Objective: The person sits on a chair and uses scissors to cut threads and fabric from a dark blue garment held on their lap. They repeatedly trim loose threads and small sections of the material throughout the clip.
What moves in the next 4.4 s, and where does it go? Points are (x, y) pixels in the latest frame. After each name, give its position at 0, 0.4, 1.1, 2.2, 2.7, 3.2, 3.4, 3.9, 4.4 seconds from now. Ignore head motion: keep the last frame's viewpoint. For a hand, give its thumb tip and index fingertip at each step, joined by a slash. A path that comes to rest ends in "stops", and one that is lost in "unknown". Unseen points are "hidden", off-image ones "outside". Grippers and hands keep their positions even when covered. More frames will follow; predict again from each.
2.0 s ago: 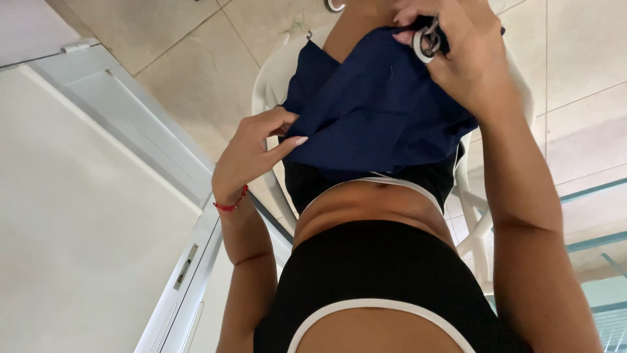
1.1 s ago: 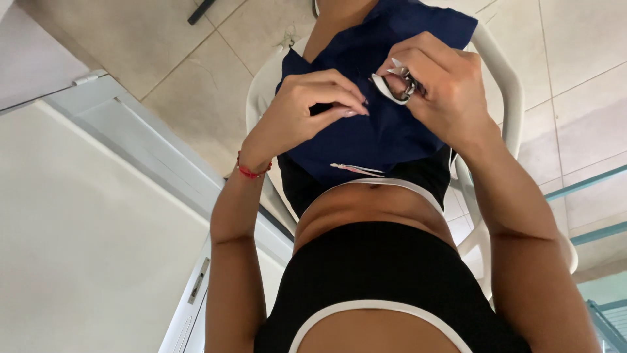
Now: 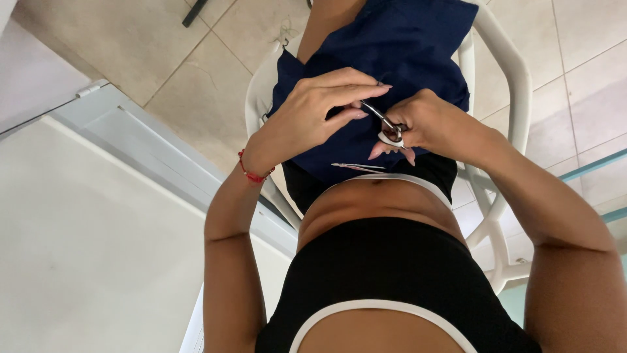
dark blue garment: (377, 74) (378, 73) (364, 90) (378, 81) (362, 105) (380, 104) (383, 110) (376, 105) (386, 81)
small metal scissors: (384, 120) (385, 120) (400, 79) (369, 121) (371, 88) (594, 51) (456, 143) (462, 73) (412, 118)
dark piece of thread: hidden hidden hidden hidden (192, 115) (216, 67) stops
left hand: (365, 110)/(387, 87) (367, 109)/(391, 87) (277, 114)/(279, 98) (338, 104)/(340, 111) (165, 119)/(168, 120) (350, 142)/(334, 98) (374, 137)/(359, 132) (283, 68)/(278, 73) (322, 103)/(309, 101)
right hand: (373, 161)/(405, 150) (374, 158)/(395, 153) (368, 95)/(380, 90) (366, 127)/(355, 157) (360, 67)/(347, 65) (574, 31)/(584, 15) (420, 158)/(419, 127) (429, 57)/(434, 63) (374, 152)/(379, 79)

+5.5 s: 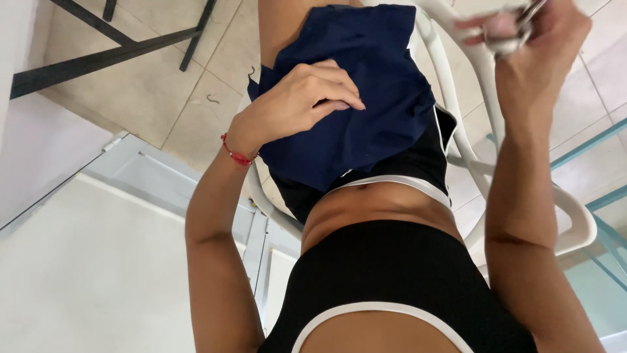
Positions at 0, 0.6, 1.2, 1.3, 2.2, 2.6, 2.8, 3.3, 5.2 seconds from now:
dark blue garment: (353, 108) (346, 106) (345, 104) (351, 99) (355, 110) (277, 124) (186, 167) (159, 209) (589, 272)
small metal scissors: (521, 22) (380, 115) (394, 110) (420, 90) (440, 60) (428, 109) (425, 103) (414, 79) hidden
left hand: (352, 105)/(363, 109) (354, 107)/(378, 91) (352, 105)/(383, 77) (343, 98)/(363, 66) (283, 126)/(299, 102) (186, 121)/(190, 91) (172, 148)/(174, 127) (144, 235)/(143, 236) (299, 134)/(267, 69)
right hand: (487, 6)/(494, 20) (372, 154)/(385, 140) (381, 149)/(393, 126) (402, 127)/(414, 104) (402, 75)/(417, 31) (402, 111)/(410, 72) (399, 125)/(406, 56) (454, 109)/outside unknown

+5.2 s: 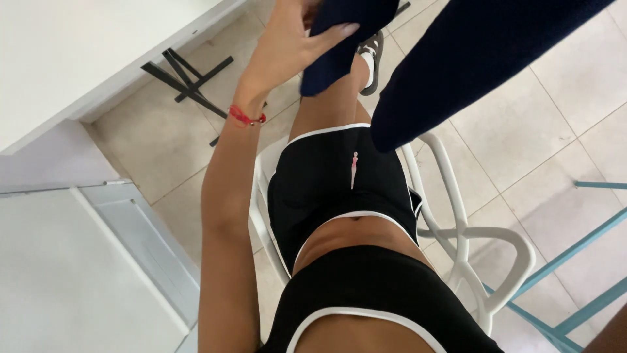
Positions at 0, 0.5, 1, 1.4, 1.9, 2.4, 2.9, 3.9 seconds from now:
dark blue garment: (470, 59) (467, 45) (359, 130) (318, 150) (339, 133) (327, 125) (330, 127) (332, 106)
small metal scissors: hidden hidden hidden (402, 122) (394, 82) (350, 101) (347, 105) (367, 103)
left hand: (356, 25)/outside (410, 101)/(419, 78) outside (359, 113)/(349, 114) (329, 114)/(326, 99) (326, 102)/(329, 98) (328, 101)/(328, 97) (310, 105)/(326, 111)

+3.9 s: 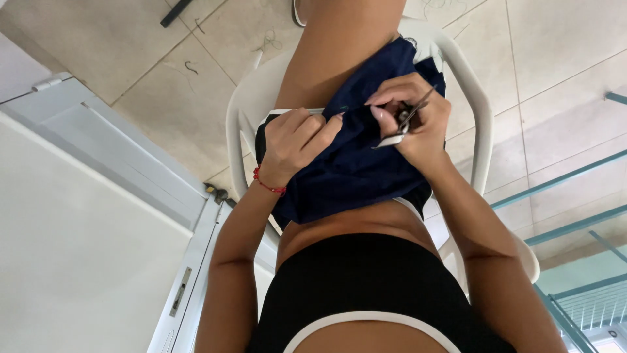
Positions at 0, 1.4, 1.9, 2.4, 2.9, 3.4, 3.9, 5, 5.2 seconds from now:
dark blue garment: (358, 152) (369, 148) (369, 150) (372, 145) (383, 118) (386, 118) stops
small metal scissors: (411, 113) (388, 130) (380, 136) (416, 116) (374, 145) (369, 143) (371, 143) (374, 144) (376, 141)
left hand: (319, 114)/(344, 119) (340, 123)/(337, 135) (344, 125)/(340, 136) (343, 120)/(331, 145) (344, 122)/(342, 134) stops
right hand: (368, 108)/(372, 102) (361, 102)/(353, 100) (361, 105)/(356, 106) (382, 95)/(381, 91) (391, 167)/(362, 187) (385, 163)/(358, 186) (387, 164)/(360, 185) (386, 167)/(362, 184) (389, 167)/(365, 183)

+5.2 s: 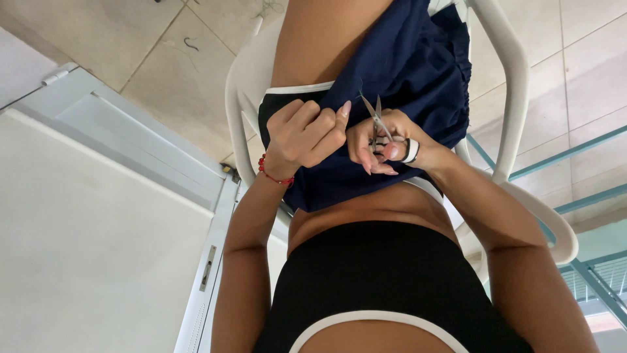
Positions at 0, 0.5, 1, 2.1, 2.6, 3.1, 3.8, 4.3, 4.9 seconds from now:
dark blue garment: (392, 98) (391, 98) (376, 126) (376, 135) (375, 136) (370, 129) (383, 105) (389, 103) (388, 107)
small metal scissors: (378, 123) (376, 124) (438, 90) (410, 94) (386, 127) (417, 107) (394, 98) (404, 89) (416, 103)
left hand: (344, 105)/(340, 120) (344, 103)/(340, 119) (346, 105)/(330, 134) (347, 110)/(335, 131) (348, 107)/(332, 134) (339, 112)/(327, 135) (336, 102)/(335, 112) (354, 112)/(357, 117) (356, 112)/(361, 104)
right hand: (392, 155)/(369, 169) (386, 155)/(366, 171) (382, 104)/(388, 106) (357, 104)/(361, 100) (362, 89)/(367, 92) (365, 128)/(364, 87) (358, 114)/(351, 107) (368, 87)/(363, 99) (371, 98)/(381, 117)

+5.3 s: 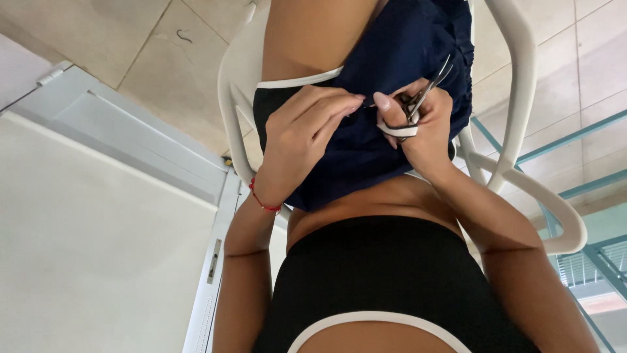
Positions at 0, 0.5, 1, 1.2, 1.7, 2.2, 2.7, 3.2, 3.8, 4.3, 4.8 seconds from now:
dark blue garment: (387, 93) (399, 92) (402, 91) (402, 91) (403, 92) (403, 92) (362, 100) (373, 97) (378, 94) (375, 84) (383, 94)
small metal scissors: (423, 96) (370, 140) (366, 134) (366, 134) (367, 132) (369, 130) (466, 110) (493, 16) outside outside hidden
left hand: (349, 103)/(360, 100) (355, 110)/(358, 102) (352, 116)/(356, 109) (357, 118)/(359, 109) (358, 121)/(362, 113) (361, 119)/(362, 111) (148, 88)/(84, 84) outside outside outside outside
right hand: (374, 93)/(385, 130) (369, 161)/(349, 184) (349, 164)/(344, 175) (348, 166)/(342, 175) (345, 163)/(343, 172) (348, 161)/(343, 172) (414, 89)/(439, 63) (431, 7)/outside (390, 33)/outside outside unknown

